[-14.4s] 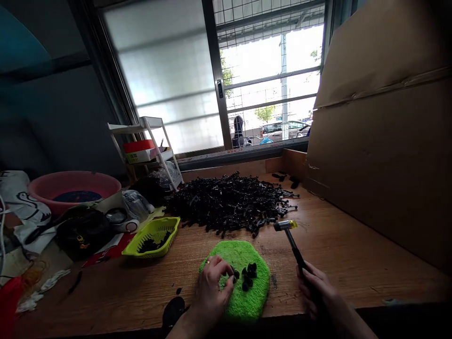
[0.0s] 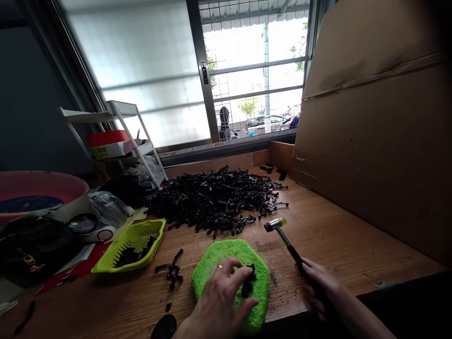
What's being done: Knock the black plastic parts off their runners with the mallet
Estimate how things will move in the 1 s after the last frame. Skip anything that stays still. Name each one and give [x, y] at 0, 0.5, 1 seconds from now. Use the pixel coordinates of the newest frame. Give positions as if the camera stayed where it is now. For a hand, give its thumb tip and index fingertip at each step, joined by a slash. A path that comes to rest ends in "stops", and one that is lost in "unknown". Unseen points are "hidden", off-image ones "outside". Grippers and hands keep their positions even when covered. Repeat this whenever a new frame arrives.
bunch of small black plastic parts: [247, 285] [226, 278] [228, 278]
left hand: [252, 296]/[254, 273] [227, 294]/[231, 261] [228, 264]/[223, 272]

